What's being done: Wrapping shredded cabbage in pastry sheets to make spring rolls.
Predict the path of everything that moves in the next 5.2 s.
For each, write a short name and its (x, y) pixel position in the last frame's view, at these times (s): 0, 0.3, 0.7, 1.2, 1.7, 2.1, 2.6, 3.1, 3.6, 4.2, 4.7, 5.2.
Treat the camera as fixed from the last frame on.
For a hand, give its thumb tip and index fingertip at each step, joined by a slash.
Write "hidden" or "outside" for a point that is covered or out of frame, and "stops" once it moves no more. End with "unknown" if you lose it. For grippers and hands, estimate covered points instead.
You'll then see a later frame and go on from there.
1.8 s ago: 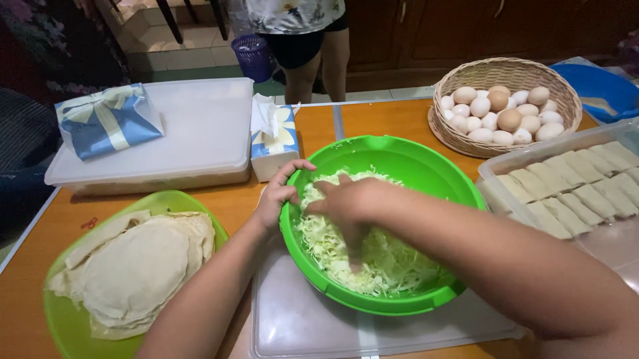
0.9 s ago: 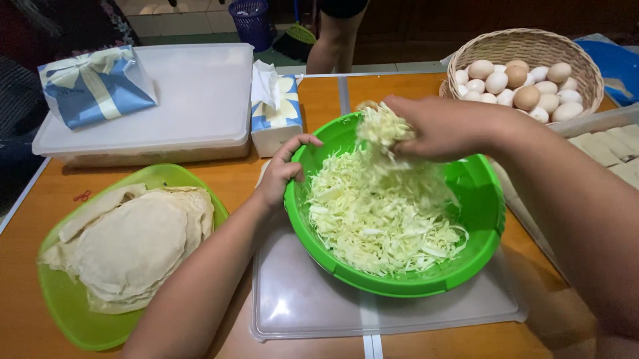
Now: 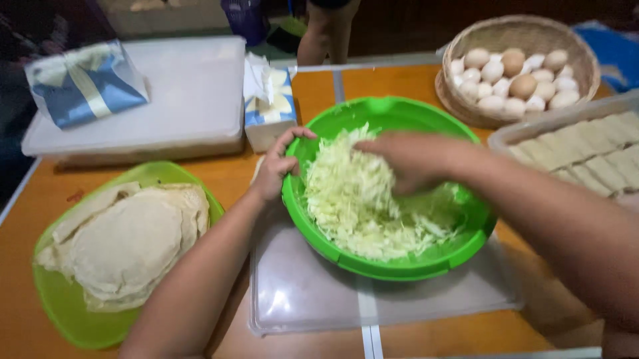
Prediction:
shredded cabbage: (374, 194) (373, 194) (370, 191) (376, 193) (374, 191) (373, 192) (361, 202) (366, 202) (378, 195) stops
right hand: (398, 190)/(352, 147) (385, 199)/(329, 117) (371, 235)/(310, 179) (368, 158)/(354, 126) (420, 239)/(398, 143) (404, 192)/(385, 148) (384, 200)/(325, 133) (356, 211)/(323, 169) (393, 149)/(370, 136) (416, 161)/(379, 117) (392, 169)/(373, 133) (404, 162)/(375, 114)

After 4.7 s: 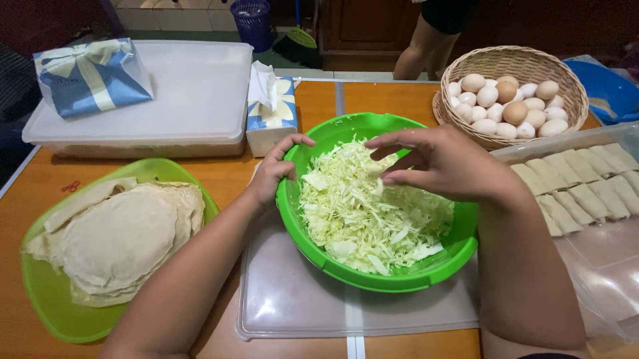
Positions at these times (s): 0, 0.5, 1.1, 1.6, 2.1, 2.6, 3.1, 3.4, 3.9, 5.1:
green plastic bowl: (377, 202) (379, 202) (379, 203) (378, 202) (378, 203) (379, 202) (380, 202) (379, 202) (377, 202) (365, 99)
shredded cabbage: (373, 206) (373, 206) (373, 206) (373, 206) (373, 206) (373, 206) (373, 206) (373, 206) (373, 206) (362, 94)
left hand: (291, 174)/(310, 145) (291, 175)/(310, 145) (291, 176)/(309, 146) (291, 175)/(310, 146) (292, 175)/(310, 146) (291, 176)/(310, 146) (292, 175)/(310, 146) (292, 175)/(310, 142) (289, 175)/(306, 134) (286, 102)/(272, 85)
right hand: (388, 181)/(372, 146) (399, 175)/(375, 128) (416, 163)/(391, 98) (416, 147)/(385, 103) (396, 176)/(380, 156) (402, 160)/(382, 148) (402, 157)/(391, 152) (400, 168)/(390, 152) (423, 163)/(390, 109) (521, 60)/(533, 42)

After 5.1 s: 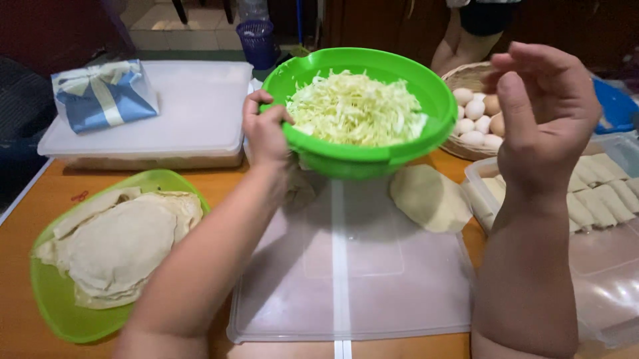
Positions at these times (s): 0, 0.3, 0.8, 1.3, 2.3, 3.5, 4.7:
green plastic bowl: (357, 113) (362, 97) (363, 104) (360, 102) (349, 103) (357, 106) (357, 106)
shredded cabbage: (355, 108) (356, 91) (361, 97) (358, 90) (345, 93) (342, 99) (342, 99)
small crumpled tissue wad: hidden hidden (296, 162) hidden hidden (306, 158) (345, 122)
left hand: (284, 115)/(271, 99) (317, 99)/(301, 92) (322, 107)/(308, 101) (319, 94)/(303, 88) (311, 102)/(296, 96) (300, 172)/(291, 165) (342, 129)/(343, 123)
right hand: (504, 77)/(515, 60) (538, 73)/(558, 57) (498, 77)/(499, 67) (377, 182)/(368, 172) (368, 171)/(367, 169) (338, 123)/(363, 159) (474, 69)/(369, 36)

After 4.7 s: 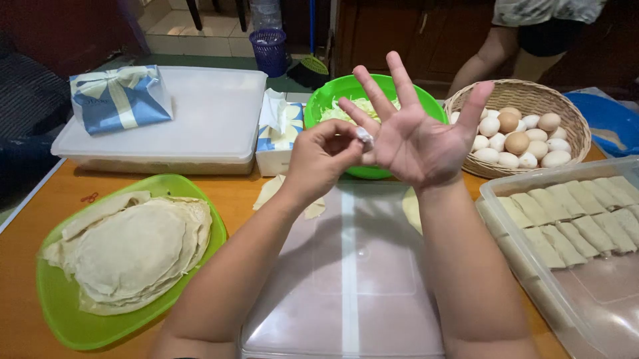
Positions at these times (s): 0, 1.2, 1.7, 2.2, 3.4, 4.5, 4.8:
small crumpled tissue wad: (363, 136) (339, 108) (325, 110) (348, 116) (356, 119) (313, 98) (359, 133)
left hand: (360, 143)/(361, 137) (330, 115)/(328, 110) (321, 113)/(320, 109) (339, 121)/(334, 115) (346, 131)/(349, 124) (305, 105)/(300, 100) (341, 139)/(341, 131)
right hand: (495, 91)/(391, 56) (496, 88)/(390, 55) (413, 131)/(347, 87) (519, 93)/(428, 52) (446, 111)/(340, 108) (381, 155)/(342, 142) (375, 164)/(344, 169)

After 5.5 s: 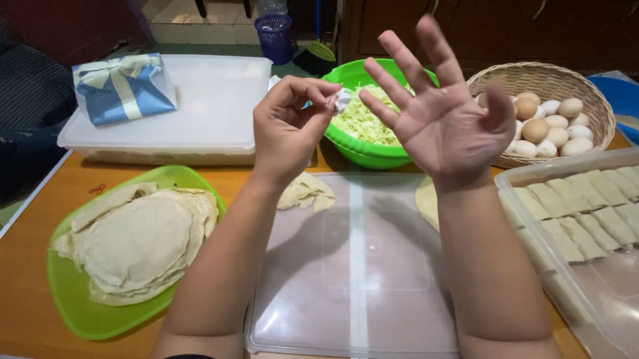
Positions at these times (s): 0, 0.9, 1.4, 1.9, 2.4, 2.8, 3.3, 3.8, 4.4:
small crumpled tissue wad: (341, 99) (381, 150) (373, 128) (365, 119) (314, 95) (232, 150) (252, 184) stops
white tissue sheet: (274, 84) (274, 84) (274, 84) (274, 84) (274, 84) (274, 84) (274, 84) (276, 98) (267, 89)
left hand: (334, 105)/(324, 102) (361, 159)/(357, 160) (360, 140)/(356, 142) (349, 129)/(348, 128) (309, 91)/(303, 86) (227, 147)/(233, 143) (224, 141)/(221, 140) (290, 113)/(284, 114) (238, 85)/(253, 68)
right hand: (506, 84)/(427, 30) (466, 90)/(351, 75) (508, 80)/(396, 34) (509, 75)/(402, 36) (478, 72)/(356, 55) (413, 82)/(394, 48) (429, 67)/(399, 58) (473, 56)/(427, 54) (510, 61)/(406, 40)

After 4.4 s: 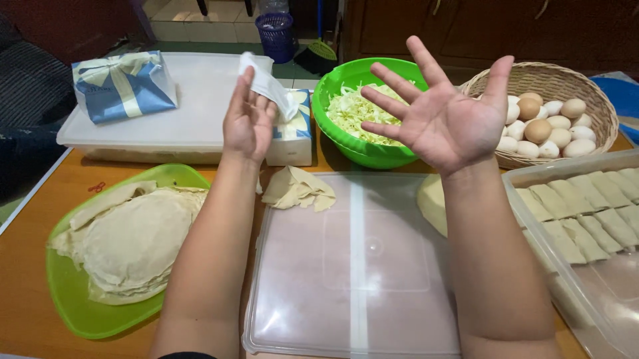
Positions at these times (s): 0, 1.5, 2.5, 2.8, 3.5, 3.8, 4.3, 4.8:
white tissue sheet: (268, 86) (389, 153) (314, 109) (335, 136) (323, 135) (348, 164) (323, 134) (342, 154)
left hand: (239, 82)/(254, 65) (408, 171)/(421, 127) (295, 82)/(324, 73) (339, 114)/(360, 108) (322, 110)/(333, 106) (353, 142)/(360, 142) (329, 121)/(335, 117) (346, 142)/(353, 142)
right hand: (515, 59)/(410, 37) (494, 73)/(376, 75) (540, 66)/(435, 31) (536, 91)/(457, 23) (585, 80)/(488, 23) (457, 118)/(410, 45) (516, 76)/(414, 30) (443, 93)/(363, 79)

